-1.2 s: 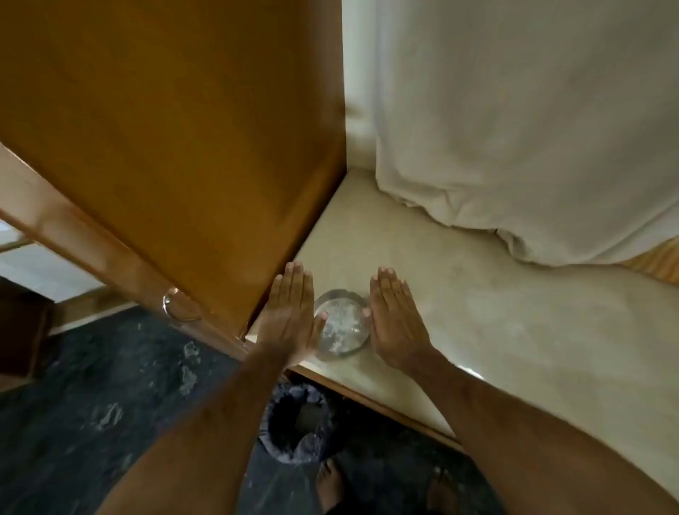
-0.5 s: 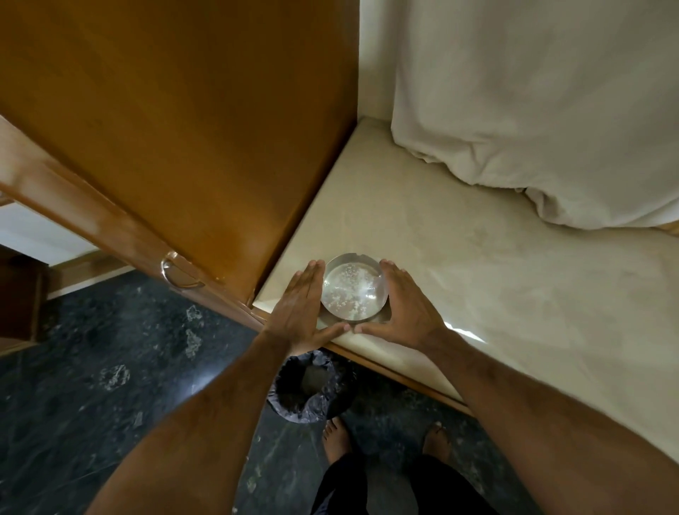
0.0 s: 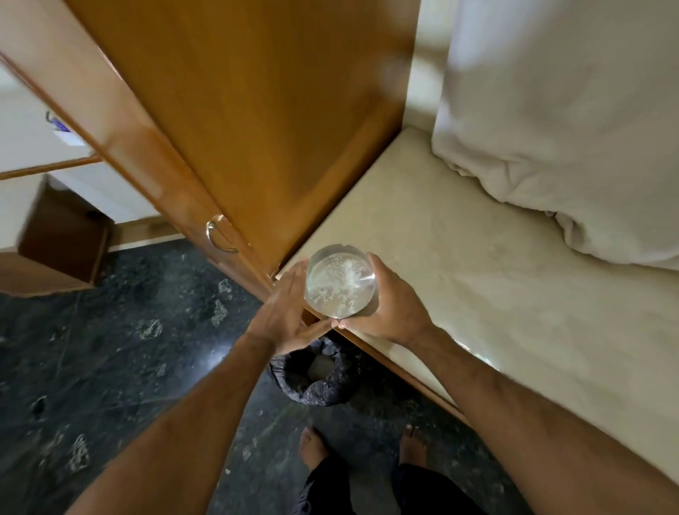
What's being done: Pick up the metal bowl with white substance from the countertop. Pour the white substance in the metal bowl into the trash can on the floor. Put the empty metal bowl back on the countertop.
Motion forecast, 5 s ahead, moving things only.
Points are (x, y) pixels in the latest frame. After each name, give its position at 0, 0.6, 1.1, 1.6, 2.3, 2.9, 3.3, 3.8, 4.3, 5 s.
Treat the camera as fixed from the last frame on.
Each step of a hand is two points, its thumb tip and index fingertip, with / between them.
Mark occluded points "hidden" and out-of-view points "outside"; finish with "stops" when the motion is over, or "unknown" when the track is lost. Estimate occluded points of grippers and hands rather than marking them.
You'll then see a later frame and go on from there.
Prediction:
round metal bowl: (341, 281) (283, 385) (306, 364) (313, 362) (311, 363) (317, 365) (311, 363) (310, 365) (302, 357) (282, 272)
left hand: (339, 322)/(306, 259) (282, 417)/(259, 365) (305, 375)/(297, 361) (293, 347)/(302, 361) (296, 351)/(300, 360) (297, 353)/(303, 361) (293, 352)/(300, 361) (292, 355)/(302, 361) (282, 347)/(292, 347) (236, 250)/(253, 230)
right hand: (337, 327)/(363, 255) (288, 416)/(302, 358) (311, 376)/(321, 360) (319, 358)/(326, 359) (301, 392)/(307, 354) (302, 391)/(312, 357) (299, 392)/(310, 355) (314, 410)/(305, 358) (315, 368)/(310, 342) (271, 327)/(317, 230)

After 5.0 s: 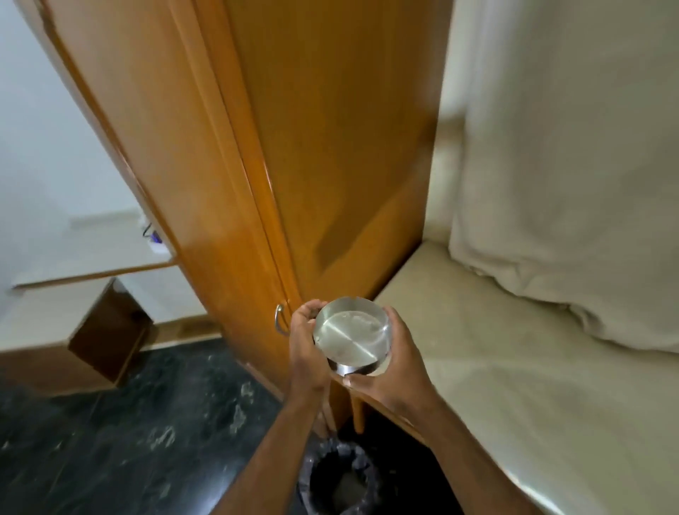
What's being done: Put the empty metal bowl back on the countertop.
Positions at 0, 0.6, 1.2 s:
round metal bowl: (352, 334) (475, 322) (432, 347)
left hand: (318, 318)/(325, 306) (456, 297)/(467, 309) (431, 375)/(415, 324)
right hand: (341, 384)/(376, 305) (463, 359)/(502, 295) (424, 376)/(458, 328)

